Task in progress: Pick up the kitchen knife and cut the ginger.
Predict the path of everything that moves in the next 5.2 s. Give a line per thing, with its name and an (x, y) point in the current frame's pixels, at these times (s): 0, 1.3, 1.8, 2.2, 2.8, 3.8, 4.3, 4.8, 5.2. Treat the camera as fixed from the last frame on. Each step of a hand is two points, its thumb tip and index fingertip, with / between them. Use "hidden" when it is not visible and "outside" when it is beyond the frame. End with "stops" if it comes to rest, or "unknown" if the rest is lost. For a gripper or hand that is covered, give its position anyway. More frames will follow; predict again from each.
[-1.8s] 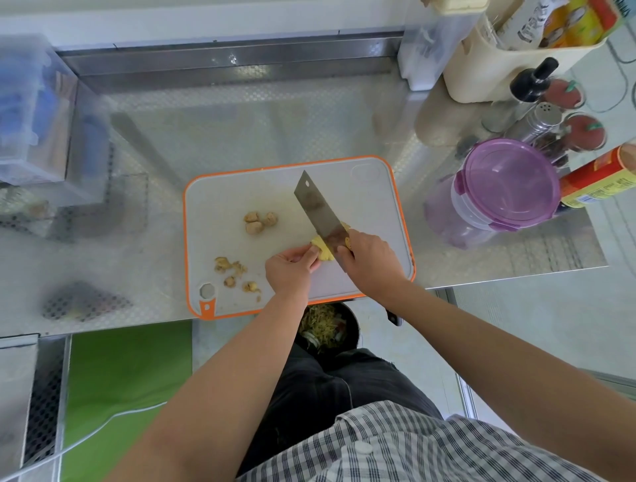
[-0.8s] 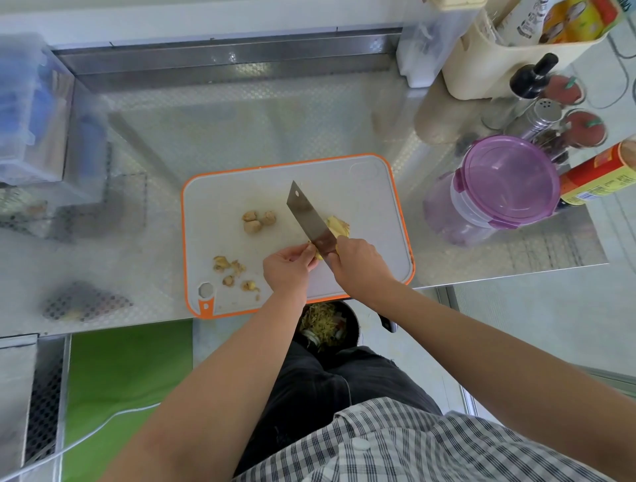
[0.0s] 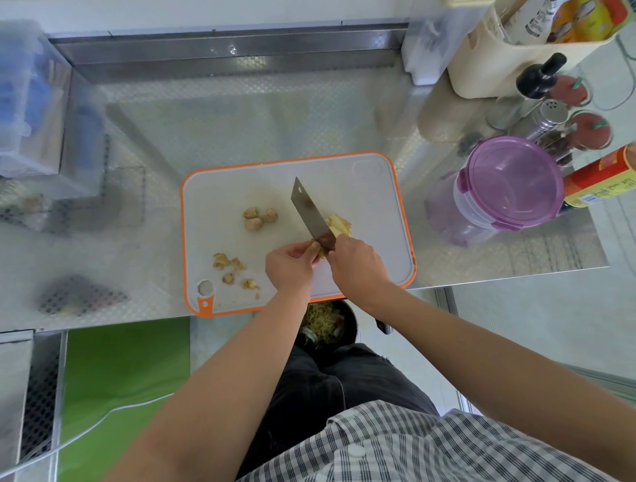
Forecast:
steel kitchen cleaver with black handle: (319, 223) (328, 225) (330, 228) (315, 234) (322, 234) (316, 232) (310, 229) (333, 217) (361, 213)
large piece of ginger: (319, 251) (328, 252) (324, 259) (318, 259) (325, 267) (314, 256) (315, 253) (330, 250) (346, 239)
left hand: (317, 247)/(316, 245) (308, 256)/(321, 247) (315, 257)/(314, 253) (308, 241)/(309, 250) (314, 249)/(311, 250) (310, 248)/(311, 246) (310, 247)/(312, 244) (313, 237)/(314, 244) (338, 251)/(321, 228)
right hand: (339, 250)/(340, 252) (344, 248)/(353, 255) (345, 251)/(353, 258) (331, 256)/(336, 259) (337, 256)/(347, 261) (336, 259)/(337, 260) (328, 256)/(330, 258) (347, 239)/(353, 241) (370, 238)/(378, 247)

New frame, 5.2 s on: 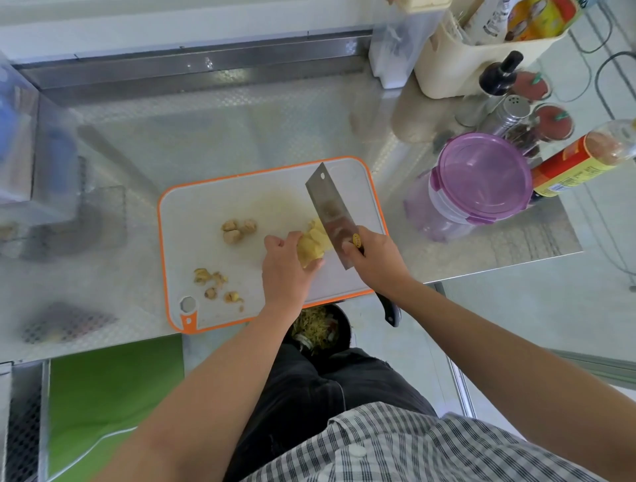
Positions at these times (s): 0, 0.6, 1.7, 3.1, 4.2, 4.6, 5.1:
steel kitchen cleaver with black handle: (337, 218) (304, 210) (299, 246) (307, 265) (305, 259) (295, 252) (294, 250)
small ginger knob: (248, 227) hidden (279, 253) (283, 264) stops
left hand: (319, 257)/(301, 235) (248, 234)/(245, 219) (286, 260)/(279, 246) (285, 256)/(280, 255) (288, 258)/(286, 257) stops
right hand: (348, 242)/(357, 250) (318, 233)/(333, 242) (322, 263)/(331, 270) (330, 282)/(337, 289) (329, 278)/(333, 282) (316, 275)/(319, 279) (318, 268)/(323, 272)

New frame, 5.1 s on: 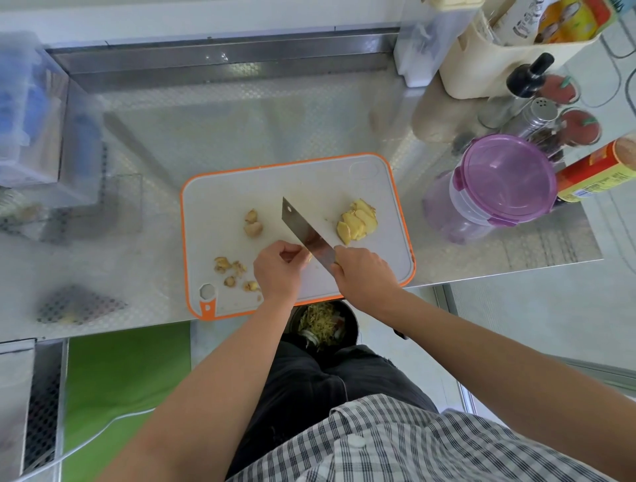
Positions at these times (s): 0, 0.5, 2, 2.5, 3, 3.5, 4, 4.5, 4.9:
steel kitchen cleaver with black handle: (316, 242) (312, 240) (314, 239) (304, 236) (314, 239) (303, 238) (311, 237) (302, 241) (312, 237)
left hand: (307, 252)/(306, 251) (308, 251)/(306, 248) (305, 250)/(306, 251) (307, 247)/(305, 249) (307, 251)/(304, 251) (305, 252)/(305, 252) (303, 248)/(302, 250) (292, 252)/(294, 253) (303, 245)/(304, 246)
right hand: (338, 261)/(344, 265) (335, 263)/(336, 267) (337, 259)/(341, 265) (329, 260)/(326, 262) (337, 259)/(343, 265) (330, 260)/(329, 261) (333, 257)/(342, 262) (329, 263)/(331, 266) (338, 259)/(341, 265)

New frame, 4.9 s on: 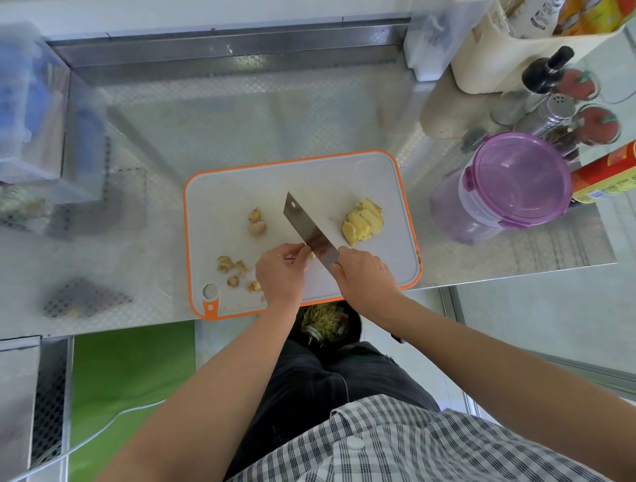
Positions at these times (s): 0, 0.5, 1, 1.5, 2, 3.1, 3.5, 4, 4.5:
steel kitchen cleaver with black handle: (317, 238) (320, 239) (314, 234) (327, 238) (313, 243) (317, 245) (313, 240) (305, 234) (324, 220)
left hand: (308, 245)/(308, 247) (310, 247)/(310, 250) (310, 247)/(310, 249) (302, 242)/(297, 253) (307, 245)/(304, 252) (302, 249)/(305, 257) (302, 249)/(307, 257) (302, 250)/(310, 263) (309, 247)/(297, 242)
right hand: (343, 261)/(346, 268) (343, 262)/(351, 274) (333, 259)/(339, 267) (346, 261)/(355, 273) (332, 265)/(336, 265) (337, 268)/(345, 277) (330, 265)/(335, 270) (321, 261)/(325, 267) (339, 246)/(349, 260)

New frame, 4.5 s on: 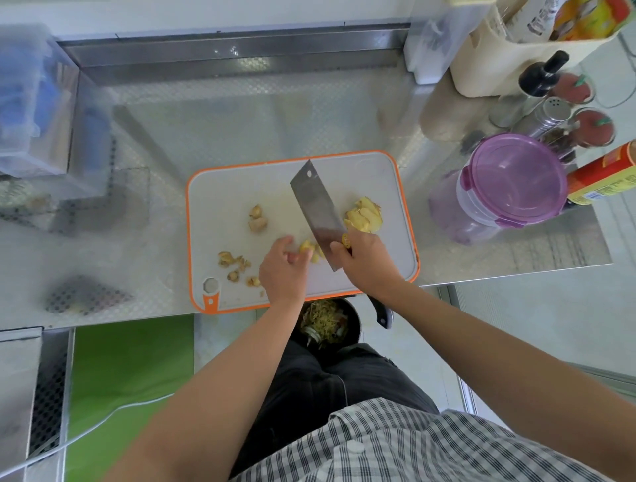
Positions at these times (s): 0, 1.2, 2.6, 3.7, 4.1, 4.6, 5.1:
steel kitchen cleaver with black handle: (323, 216) (349, 231) (309, 204) (310, 241) (320, 227) (322, 229) (311, 241)
small ginger knob: (311, 250) (325, 250) (342, 221) stops
round ginger knob: (258, 225) (258, 225) (256, 222) (296, 251) stops
left hand: (309, 243)/(297, 239) (331, 255)/(324, 233) (263, 223)/(246, 204) (303, 254)/(296, 246) (306, 254)/(300, 246) (306, 254)/(301, 247) (306, 247)/(301, 249)
right hand: (337, 241)/(347, 255) (366, 254)/(376, 266) (326, 228)/(339, 236) (327, 264)/(336, 272) (341, 251)/(351, 261) (341, 253)/(350, 263) (329, 264)/(336, 269)

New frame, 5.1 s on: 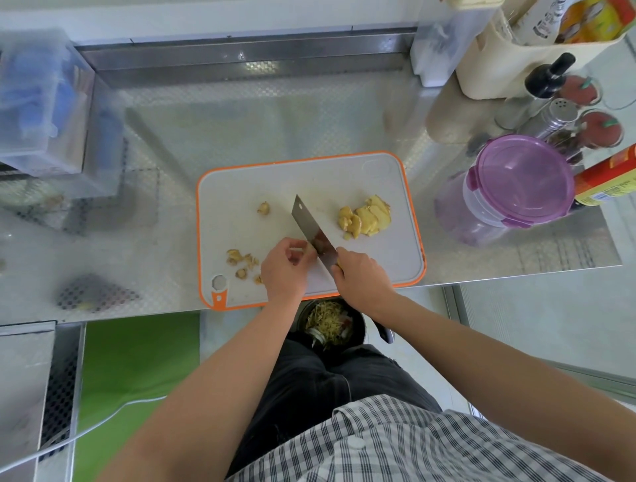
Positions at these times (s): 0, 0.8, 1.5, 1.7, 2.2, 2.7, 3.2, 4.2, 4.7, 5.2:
right hand: (336, 262)/(343, 267) (347, 263)/(349, 267) (331, 250)/(339, 257) (341, 255)/(345, 261) (339, 263)/(341, 268) (343, 257)/(348, 262) (332, 259)/(333, 263) (332, 261)/(330, 264) (336, 254)/(343, 260) (342, 264)/(340, 265)

